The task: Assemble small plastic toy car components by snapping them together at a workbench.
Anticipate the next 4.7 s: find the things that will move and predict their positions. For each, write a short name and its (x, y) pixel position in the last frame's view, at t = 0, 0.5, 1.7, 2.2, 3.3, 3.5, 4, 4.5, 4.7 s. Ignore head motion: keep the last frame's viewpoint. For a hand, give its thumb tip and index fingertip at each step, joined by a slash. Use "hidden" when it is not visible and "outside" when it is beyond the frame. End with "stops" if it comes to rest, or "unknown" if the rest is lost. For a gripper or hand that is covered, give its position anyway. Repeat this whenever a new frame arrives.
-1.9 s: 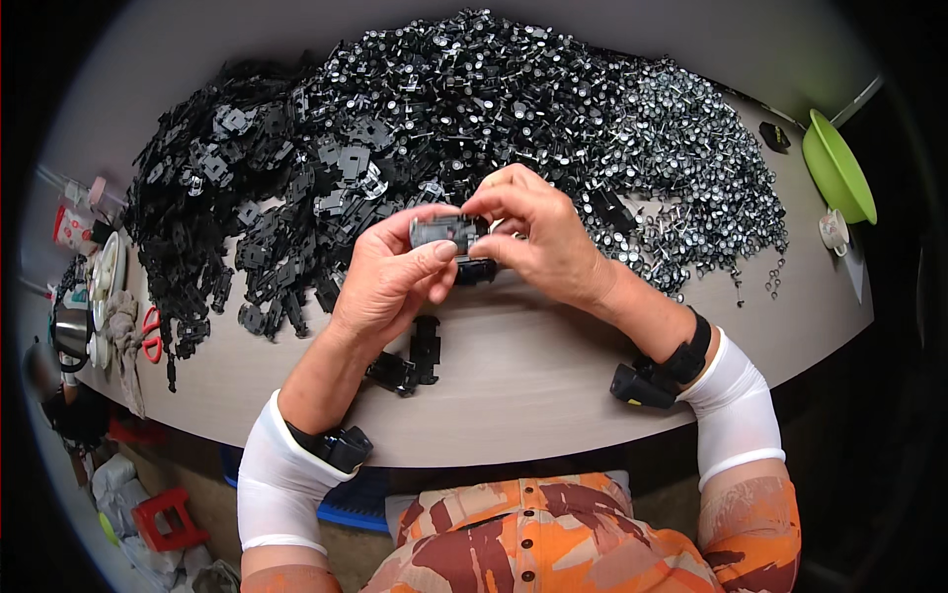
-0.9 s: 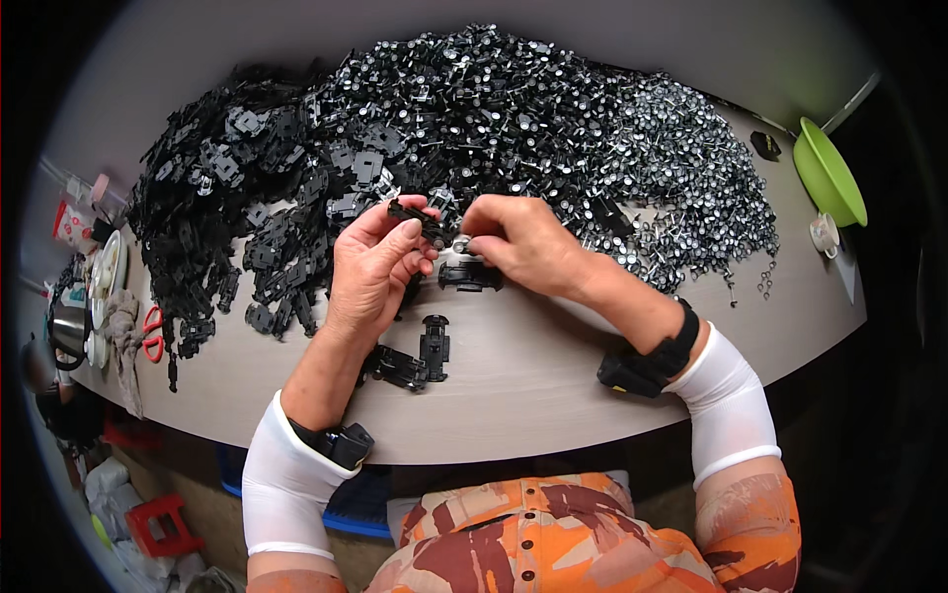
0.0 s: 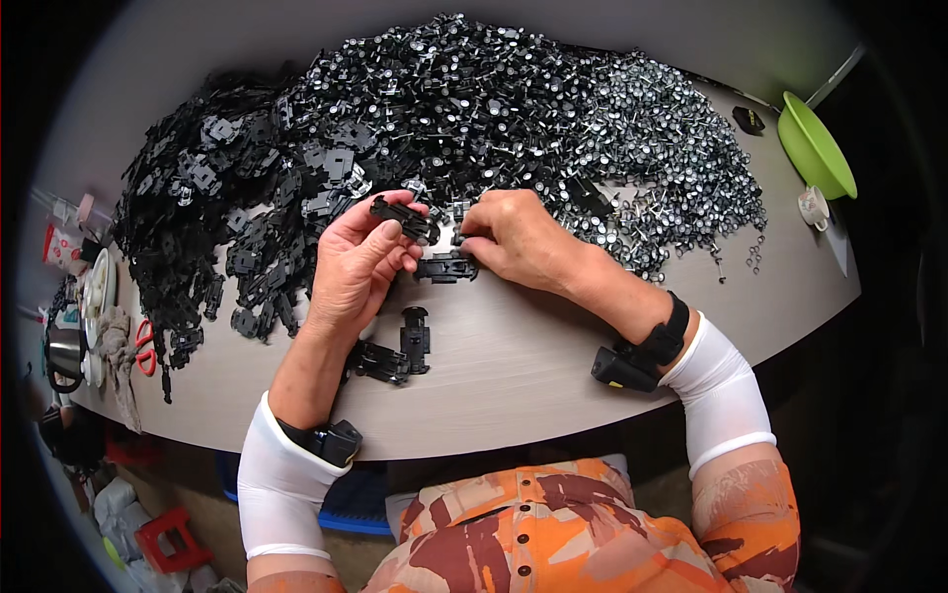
black toy car chassis: (404, 219) (419, 236) (417, 230) (403, 230) (326, 363) hidden hidden hidden hidden
black toy car chassis with wheels: (415, 339) (415, 339) (415, 339) (415, 339) (352, 417) (342, 417) (321, 417) (345, 374) (351, 384)
black toy car chassis with wheels: (378, 362) (378, 362) (378, 362) (378, 362) (307, 417) (307, 429) (306, 460) (306, 460) (330, 458)
left hand: (394, 219)/(407, 194) (426, 256)/(421, 198) (432, 257)/(426, 202) (404, 230)/(405, 208) (317, 241)/(327, 233) (341, 256)/(348, 247) (321, 232)/(336, 227) (357, 393)/(332, 331) (351, 403)/(330, 360)
right hand: (470, 246)/(467, 235) (443, 233)/(445, 222) (432, 248)/(444, 231) (431, 242)/(442, 236) (368, 405)/(325, 390) (322, 444)/(301, 430) (330, 385)/(276, 365) (375, 350)/(338, 352) (386, 365)/(372, 362)

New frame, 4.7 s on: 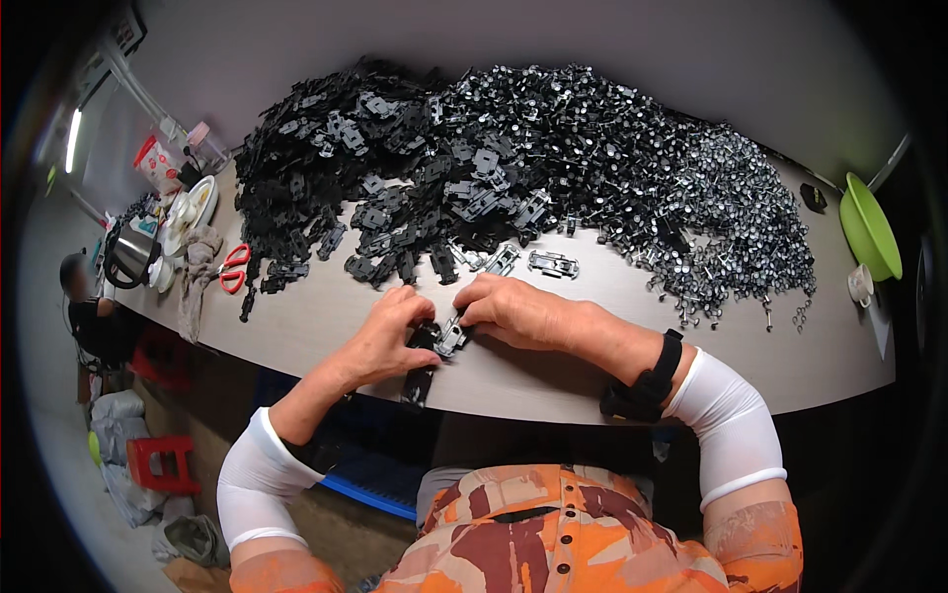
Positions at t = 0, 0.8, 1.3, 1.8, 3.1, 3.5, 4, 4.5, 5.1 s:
black toy car chassis: (502, 261) (502, 261) (527, 264) (568, 241) (568, 236) (566, 226) (522, 198) (510, 192) (526, 207)
black toy car chassis: (552, 264) (545, 269) (572, 257) stops
left hand: (433, 360)/(429, 316) (408, 347)/(409, 331) (528, 284)/(524, 266) (566, 258)/(568, 249) (563, 246)/(567, 251) (566, 244)/(572, 242) (510, 195)/(520, 188) (496, 187)/(511, 181) (515, 204)/(526, 194)
right hand: (479, 333)/(468, 327) (544, 269)/(540, 262) (632, 218)/(630, 217) (622, 263)/(630, 260) (587, 263)/(587, 227) (581, 250)/(588, 220) (570, 234)/(576, 211) (564, 278)/(576, 261) (577, 242)/(577, 230)

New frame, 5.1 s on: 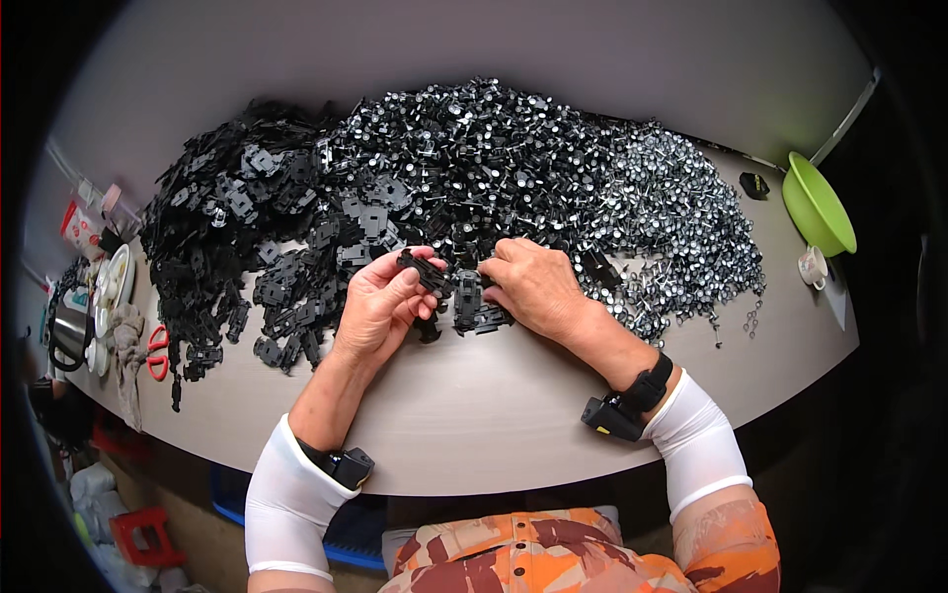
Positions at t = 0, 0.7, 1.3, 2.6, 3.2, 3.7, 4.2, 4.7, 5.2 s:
black toy car chassis: (424, 273) (450, 301) (446, 289) (452, 288) (443, 294) (437, 396) stops
black toy car chassis: (467, 296) (467, 296) (467, 296) (467, 296) (467, 296) (467, 296) (467, 290) (445, 281) (430, 282)
left hand: (414, 266)/(427, 248) (450, 311)/(457, 291) (432, 287)/(455, 264) (468, 319)/(465, 262) (440, 285)/(446, 271) (428, 297)/(429, 288) (448, 310)/(447, 303) (443, 293)/(441, 271) (428, 278)/(431, 267)
right hand: (492, 289)/(491, 276) (473, 300)/(475, 284) (468, 297)/(476, 292) (463, 304)/(478, 297) (456, 314)/(474, 285) (470, 348)/(471, 334) (472, 299)/(467, 268) (451, 289)/(452, 264) (545, 285)/(543, 286)

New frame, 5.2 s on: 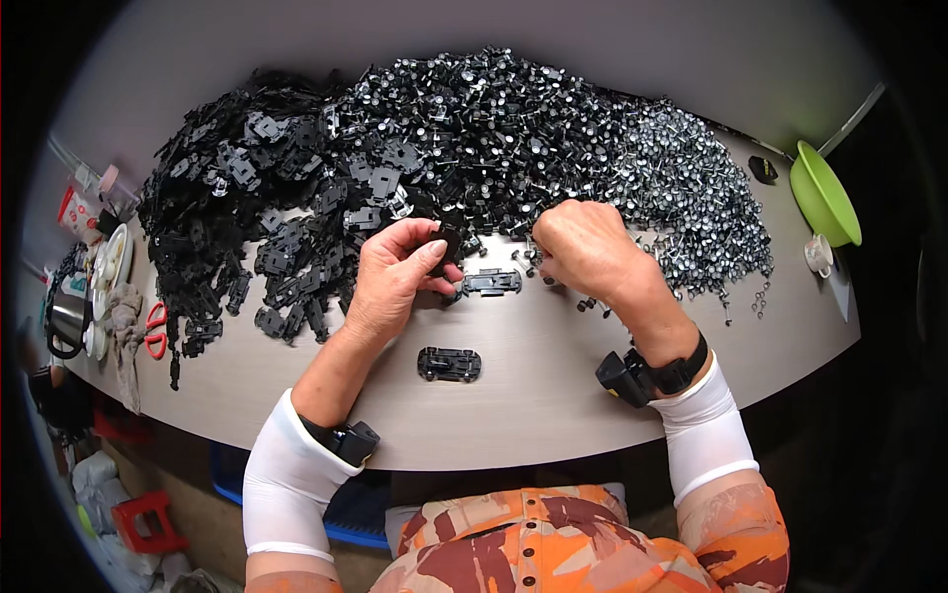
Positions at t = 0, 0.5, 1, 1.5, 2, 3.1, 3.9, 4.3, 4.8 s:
black toy car chassis: (443, 246) (465, 257) (467, 267) (471, 267) (456, 251) (431, 231) (455, 251) (452, 254) (457, 239)
left hand: (442, 242)/(444, 231) (455, 262)/(461, 252) (459, 267)/(463, 264) (459, 259)/(466, 263) (467, 271)/(465, 232) (431, 236)/(432, 209) (453, 266)/(462, 236) (442, 253)/(457, 232) (454, 259)/(454, 211)
right hand: (561, 253)/(559, 255) (510, 258)/(505, 226) (492, 278)/(484, 251) (484, 282)/(479, 250) (480, 278)/(472, 245) (498, 248)/(483, 245) (490, 211)/(482, 225) (471, 237)/(476, 237) (473, 240)/(473, 225)

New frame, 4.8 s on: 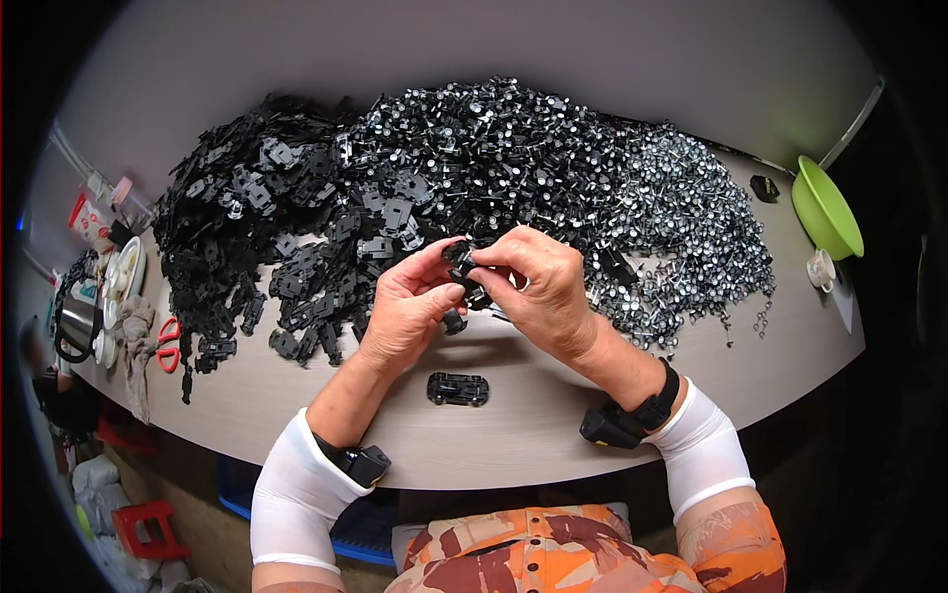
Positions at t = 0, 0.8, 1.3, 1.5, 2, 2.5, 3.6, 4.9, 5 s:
black toy car chassis: (508, 311) (508, 311) (508, 311) (508, 311) (508, 311) (497, 303) (473, 292) (437, 262) (432, 260)
black toy car chassis: (464, 270) (463, 280) (455, 279) (456, 280) (481, 300) (505, 379) stops
left hand: (461, 289)/(461, 242) (479, 306)/(469, 244) (483, 304)/(479, 249) (463, 282)/(477, 276) (442, 263)/(460, 275) (459, 282)/(462, 279) (461, 286)/(462, 284) (430, 257)/(435, 237) (423, 252)/(430, 234)
right hand: (478, 270)/(478, 257) (481, 288)/(483, 285) (474, 292)/(476, 282) (474, 296)/(473, 270) (486, 275)/(489, 279) (510, 318)/(505, 284) (507, 292)/(506, 285) (470, 271)/(471, 238) (469, 270)/(470, 237)

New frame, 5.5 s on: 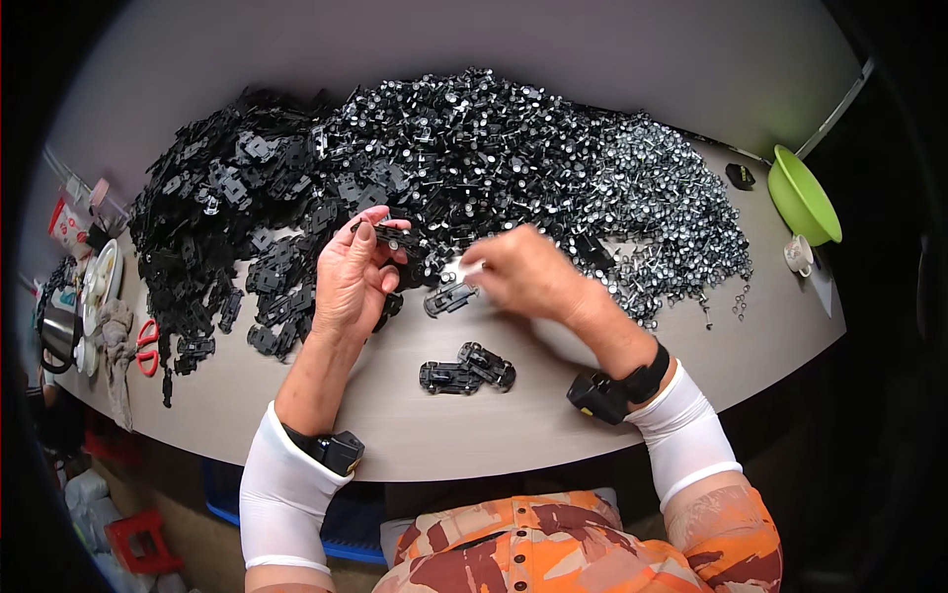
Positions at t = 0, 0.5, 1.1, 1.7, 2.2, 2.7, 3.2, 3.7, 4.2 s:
black toy car chassis: (385, 234) (424, 262) (423, 266) (421, 262) (424, 264) (425, 266) (433, 263) stops
left hand: (362, 222)/(380, 207) (423, 252)/(428, 219) (426, 272)/(436, 238) (430, 272)/(440, 245) (429, 270)/(440, 244) (430, 268)/(434, 230) (437, 282)/(442, 229) (449, 293)/(450, 232) (448, 271)/(461, 256)
right hand: (474, 273)/(471, 263) (521, 251)/(534, 231) (515, 243)/(514, 231) (504, 268)/(493, 262) (487, 304)/(486, 285) (479, 299)/(489, 289) (484, 274)/(491, 263) (457, 271)/(465, 270) (454, 281)/(463, 266)

